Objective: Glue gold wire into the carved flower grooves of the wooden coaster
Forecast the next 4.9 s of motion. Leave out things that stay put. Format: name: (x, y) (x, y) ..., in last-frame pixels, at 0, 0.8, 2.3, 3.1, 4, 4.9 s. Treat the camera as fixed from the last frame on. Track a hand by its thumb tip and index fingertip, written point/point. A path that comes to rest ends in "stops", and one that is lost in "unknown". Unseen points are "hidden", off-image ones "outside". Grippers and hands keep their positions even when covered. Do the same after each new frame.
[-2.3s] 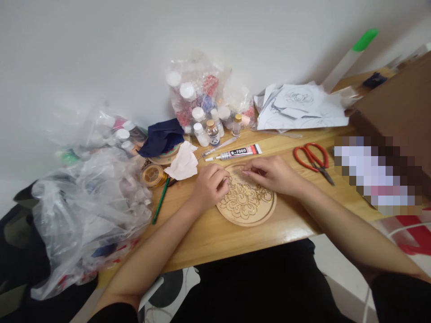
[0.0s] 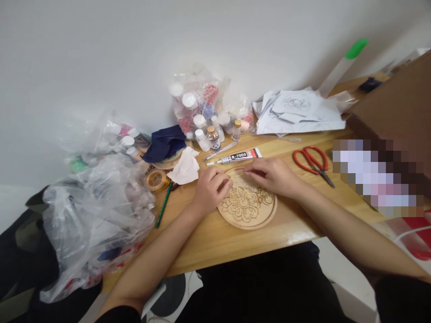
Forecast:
right hand: (246, 173)/(243, 176) (248, 172)/(246, 175) (246, 172)/(248, 177) (241, 176)/(241, 176) (254, 169)/(255, 172) (258, 170)/(257, 172)

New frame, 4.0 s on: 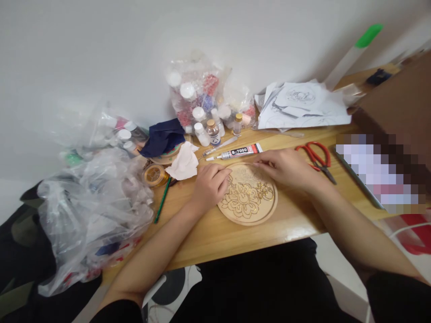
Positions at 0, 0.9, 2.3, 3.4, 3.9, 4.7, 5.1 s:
thin gold wire: (241, 166) (243, 166) (236, 176) stops
left hand: (225, 175)/(232, 173) (225, 175)/(231, 173) (234, 180)/(233, 181) (235, 181)/(233, 184) (234, 179)/(234, 180) stops
right hand: (255, 164)/(256, 168) (259, 166)/(258, 168) (241, 176)/(237, 176) stops

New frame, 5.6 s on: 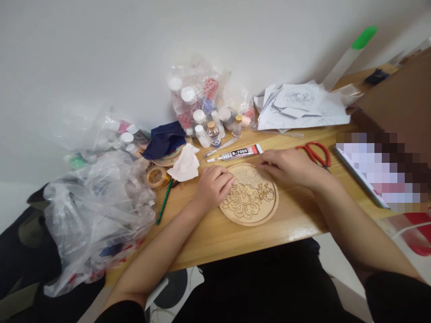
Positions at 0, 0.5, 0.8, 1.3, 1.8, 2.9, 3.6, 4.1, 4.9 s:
left hand: (233, 178)/(233, 180) (233, 179)/(233, 180) (233, 179)/(233, 181) (233, 179)/(233, 182) (233, 179)/(233, 182) (233, 179)/(233, 182) (233, 179)/(233, 182) (233, 178)/(233, 182) (240, 176)/(241, 175)
right hand: (263, 165)/(263, 169) (264, 170)/(272, 176) (260, 170)/(269, 176) (259, 171)/(271, 177) (258, 170)/(269, 175) (260, 171)/(266, 175) (259, 171)/(258, 175) (258, 171)/(256, 175) (247, 174)/(247, 178)

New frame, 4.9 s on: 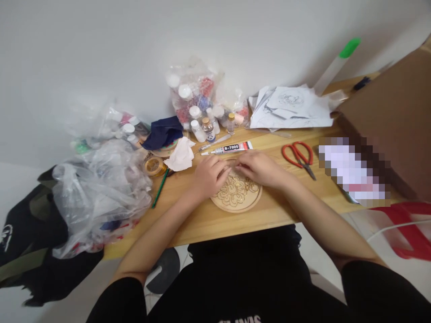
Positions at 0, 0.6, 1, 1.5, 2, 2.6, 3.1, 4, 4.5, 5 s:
left hand: (229, 168)/(230, 167) (230, 159)/(229, 163) (230, 163)/(232, 168) (232, 166)/(233, 167) (232, 166)/(234, 167) (230, 165)/(234, 166) (232, 168)/(235, 170) (231, 167)/(232, 168) (229, 166)/(231, 167) (228, 170)/(228, 177)
right hand: (236, 167)/(236, 171) (235, 161)/(231, 163) (235, 164)/(232, 166) (237, 166)/(234, 167) (240, 166)/(236, 169) (243, 167)/(237, 170) (246, 169)/(237, 173) (244, 169)/(232, 169) (240, 171)/(228, 167) (241, 174)/(230, 171)

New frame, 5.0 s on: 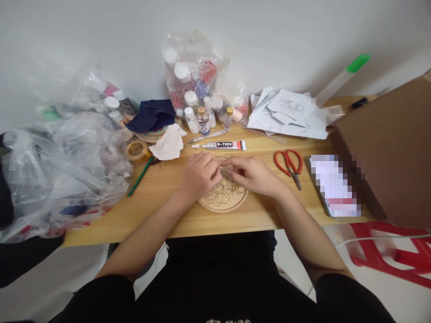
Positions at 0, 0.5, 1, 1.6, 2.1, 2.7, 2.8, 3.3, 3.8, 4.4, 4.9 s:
thin gold wire: (222, 167) (222, 166) (223, 165) (223, 166) (222, 164) (218, 155) (216, 154) (214, 155) (218, 156) (220, 152) (223, 147)
left hand: (217, 167)/(215, 174) (215, 166)/(213, 173) (218, 167)/(216, 173) (217, 165)/(216, 170) (217, 163)/(217, 166) (209, 156)/(215, 157) (208, 154)/(213, 157) (204, 151)/(209, 153) (212, 160)/(216, 155) (209, 152)/(210, 157) (210, 153)/(211, 158)
right hand: (229, 173)/(218, 169) (230, 168)/(219, 167) (230, 168)/(220, 171) (228, 169)/(221, 172) (227, 168)/(218, 167) (223, 159)/(221, 161) (222, 158)/(221, 161) (222, 160)/(223, 163) (225, 161)/(222, 163) (228, 151)/(227, 153) (234, 140)/(235, 149)

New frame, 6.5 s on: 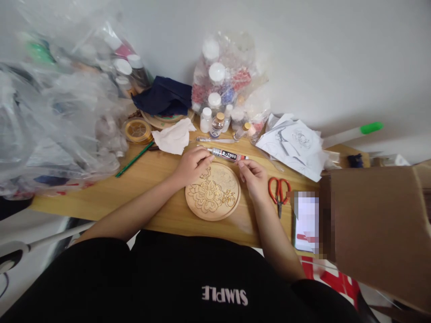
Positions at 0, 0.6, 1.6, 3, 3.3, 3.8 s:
left hand: (212, 157)/(209, 165) (210, 160)/(214, 160) (209, 160)/(213, 162) (216, 164)/(217, 162) (217, 163)/(213, 166) (219, 163)/(211, 167)
right hand: (238, 161)/(235, 165) (237, 162)/(235, 166) (233, 170)/(231, 174) (235, 171)/(233, 173) (236, 170)/(233, 173) (238, 170)/(236, 172)

